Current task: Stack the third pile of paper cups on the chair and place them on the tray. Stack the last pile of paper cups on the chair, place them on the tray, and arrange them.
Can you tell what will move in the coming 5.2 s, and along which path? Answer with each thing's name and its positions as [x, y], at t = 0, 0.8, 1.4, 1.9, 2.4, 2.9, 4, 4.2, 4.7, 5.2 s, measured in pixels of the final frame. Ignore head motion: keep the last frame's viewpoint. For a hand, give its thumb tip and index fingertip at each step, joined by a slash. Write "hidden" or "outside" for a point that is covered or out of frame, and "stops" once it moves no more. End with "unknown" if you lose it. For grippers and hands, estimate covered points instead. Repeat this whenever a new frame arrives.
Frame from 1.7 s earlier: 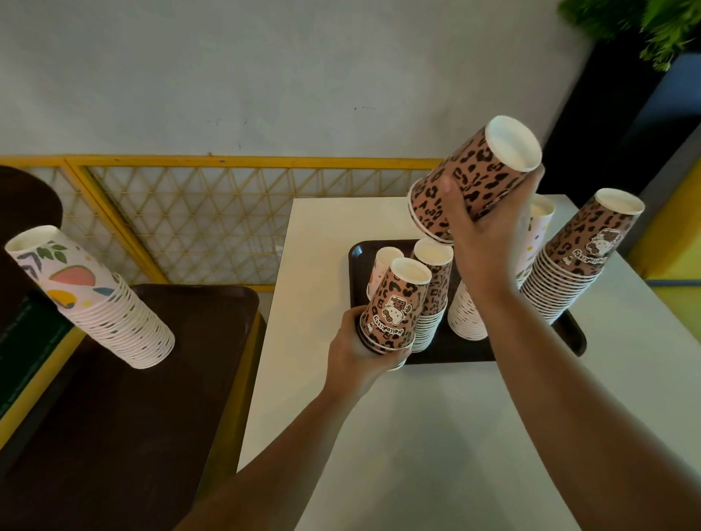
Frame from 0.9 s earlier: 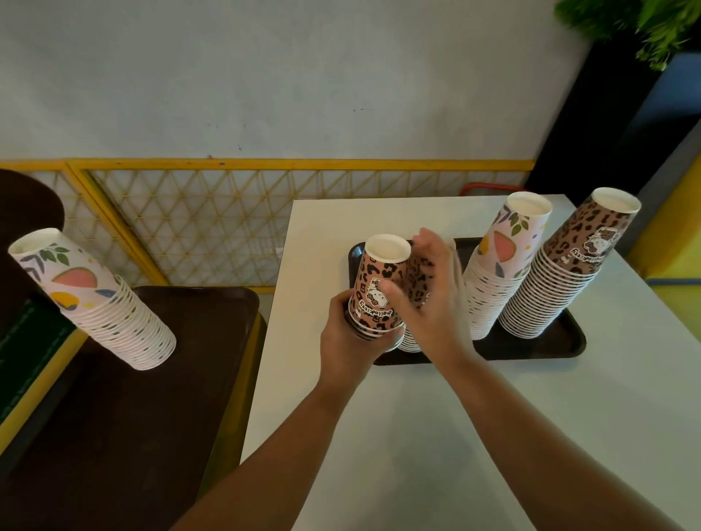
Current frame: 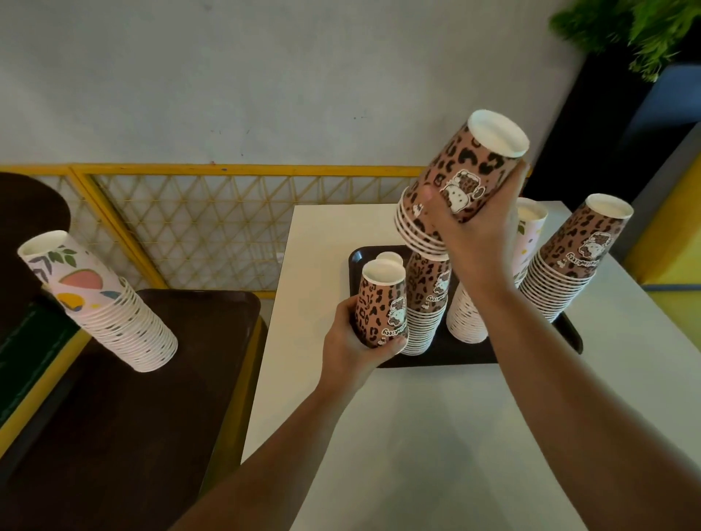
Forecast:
leopard-print paper cup stack: [426, 301] [426, 301] [426, 301] [436, 280] [418, 310] stops
pink fruit-print paper cup stack: [102, 304] [102, 304] [102, 304] [102, 304] [102, 304] [96, 298] [164, 291] [183, 268] [303, 259] [336, 260]
small bunch of leopard-print cups: [381, 304] [417, 221] [444, 234] hidden hidden hidden hidden hidden hidden hidden
left hand: [409, 344]/[367, 299] [431, 270]/[396, 216] [408, 244]/[408, 247] [429, 259]/[417, 261] [328, 260]/[329, 253] [113, 291]/[37, 286] [176, 348]/[139, 319] [194, 338]/[158, 298] [300, 329]/[287, 290] [334, 325]/[319, 287]
right hand: [421, 191]/[486, 155] [389, 230]/[435, 171] [421, 236]/[460, 198] [420, 255]/[447, 214] [382, 204]/[393, 173] [150, 267]/[152, 244] [94, 292]/[134, 253] [108, 271]/[145, 232] [247, 230]/[284, 191] [307, 224]/[333, 194]

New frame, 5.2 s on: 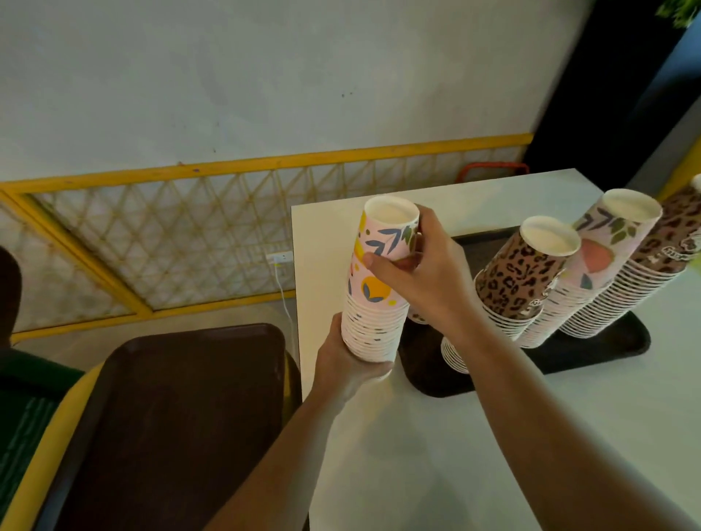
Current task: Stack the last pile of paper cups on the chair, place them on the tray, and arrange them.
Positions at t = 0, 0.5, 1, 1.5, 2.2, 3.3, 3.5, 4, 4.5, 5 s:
pink fruit-print paper cup stack: [380, 281] [370, 284] [382, 284] [371, 285] [355, 274] [376, 275] [382, 269] [372, 309] [357, 290] [358, 290]
left hand: [399, 367]/[367, 319] [381, 372]/[353, 317] [380, 376]/[354, 324] [381, 357]/[355, 309] [371, 342]/[344, 297] [388, 349]/[362, 299] [391, 349]/[365, 301] [392, 352]/[362, 302] [375, 345]/[343, 302] [376, 343]/[345, 302]
right hand: [364, 256]/[388, 211] [345, 250]/[374, 214] [367, 244]/[396, 212] [442, 127]/[485, 119] [413, 267]/[455, 246] [351, 257]/[385, 221] [362, 245]/[394, 213] [377, 214]/[408, 185] [425, 185]/[482, 164] [413, 252]/[456, 229]

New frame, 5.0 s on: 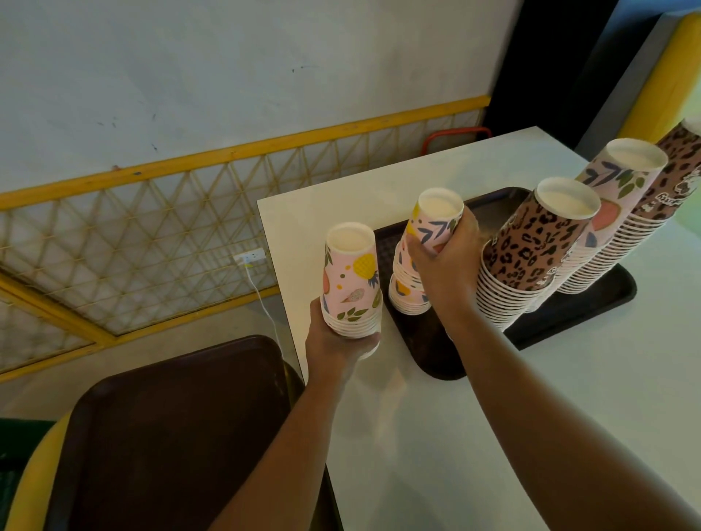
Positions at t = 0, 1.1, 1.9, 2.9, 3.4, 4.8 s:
pink fruit-print paper cup stack: [352, 282] [370, 279] [357, 294] [369, 287] [369, 318] [369, 293]
left hand: [382, 337]/[342, 299] [397, 342]/[356, 298] [385, 341]/[345, 300] [398, 340]/[356, 298] [393, 342]/[356, 305] [396, 337]/[353, 300]
right hand: [408, 234]/[449, 203] [353, 271]/[378, 234] [435, 163]/[479, 137] [346, 288]/[378, 245] [370, 251]/[406, 221] [344, 304]/[379, 254]

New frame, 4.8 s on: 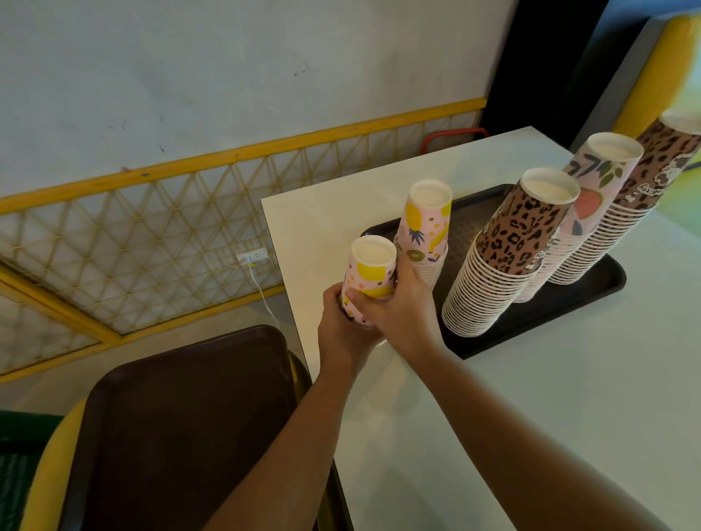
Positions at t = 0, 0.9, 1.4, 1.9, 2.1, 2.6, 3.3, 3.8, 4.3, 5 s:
pink fruit-print paper cup stack: [369, 280] [381, 275] [374, 283] [367, 280] [370, 278] [378, 273] [376, 283] [374, 280] [378, 256] [454, 111]
left hand: [395, 322]/[354, 288] [408, 327]/[365, 279] [397, 327]/[358, 287] [394, 323]/[352, 285] [396, 322]/[356, 284] [409, 327]/[365, 279] [401, 326]/[362, 285] [401, 323]/[362, 283] [408, 312]/[369, 262] [376, 200]/[348, 185]
right hand: [346, 290]/[379, 243] [366, 275]/[391, 227] [421, 134]/[470, 96] [421, 182]/[466, 148] [406, 219]/[440, 187] [365, 266]/[395, 220] [430, 105]/[499, 61] [417, 203]/[456, 161] [352, 286]/[389, 222] [415, 123]/[483, 85]

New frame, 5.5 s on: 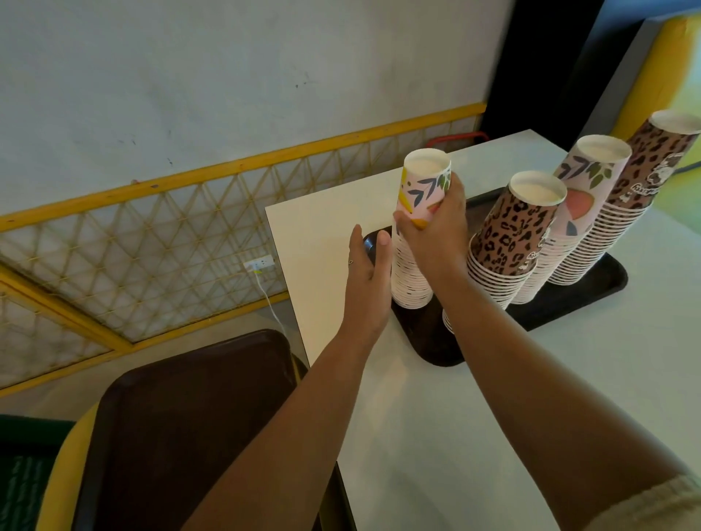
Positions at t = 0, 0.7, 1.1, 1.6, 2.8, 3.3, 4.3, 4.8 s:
leopard-print paper cup stack: [509, 246] [509, 246] [509, 246] [509, 246] [512, 252] [524, 248] [535, 247] [607, 228]
pink fruit-print paper cup stack: [575, 210] [575, 210] [575, 210] [575, 210] [542, 220] [507, 205] [668, 165] [668, 165]
left hand: [383, 233]/[359, 217] [428, 270]/[417, 258] [507, 270]/[465, 250] [552, 268]/[475, 237] [531, 268]/[470, 244] [538, 266]/[481, 242] [532, 250]/[469, 228] [591, 235]/[536, 212]
right hand: [396, 212]/[444, 171] [497, 265]/[500, 234] [603, 296]/[611, 257] [610, 263]/[639, 208] [525, 266]/[549, 217] [490, 253]/[503, 206] [630, 156]/outside [619, 179]/[661, 118]

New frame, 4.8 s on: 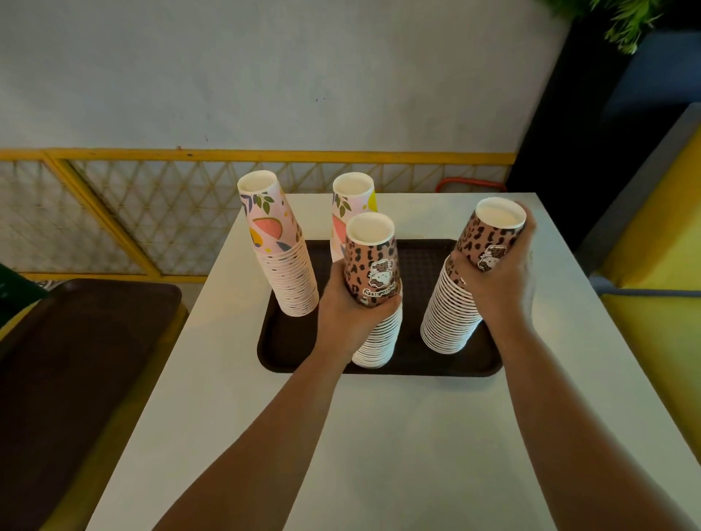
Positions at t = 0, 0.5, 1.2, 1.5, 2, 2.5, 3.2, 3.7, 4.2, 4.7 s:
leopard-print paper cup stack: [373, 288] [424, 285] [418, 282] [415, 272] [405, 264] [405, 264] [414, 247] [423, 230] [423, 219] [421, 206]
leopard-print paper cup stack: [471, 274] [483, 276] [483, 276] [485, 274] [490, 273] [490, 273] [483, 250] [475, 233] [475, 217] [466, 203]
pink fruit-print paper cup stack: [350, 214] [350, 214] [350, 214] [350, 214] [355, 234] [337, 247] stops
left hand: [400, 297]/[362, 258] [447, 298]/[407, 254] [430, 345]/[388, 301] [424, 330]/[386, 295] [391, 289]/[338, 250] [370, 306]/[313, 281] [423, 311]/[383, 285] [436, 291]/[384, 264] [430, 276]/[387, 249] [426, 263]/[389, 238]
right hand: [454, 253]/[512, 205] [465, 263]/[511, 204] [435, 325]/[493, 292] [440, 321]/[490, 296] [392, 353]/[427, 325] [414, 338]/[443, 329] [439, 316]/[489, 289] [435, 300]/[481, 267] [442, 277]/[480, 242] [440, 260]/[471, 228]

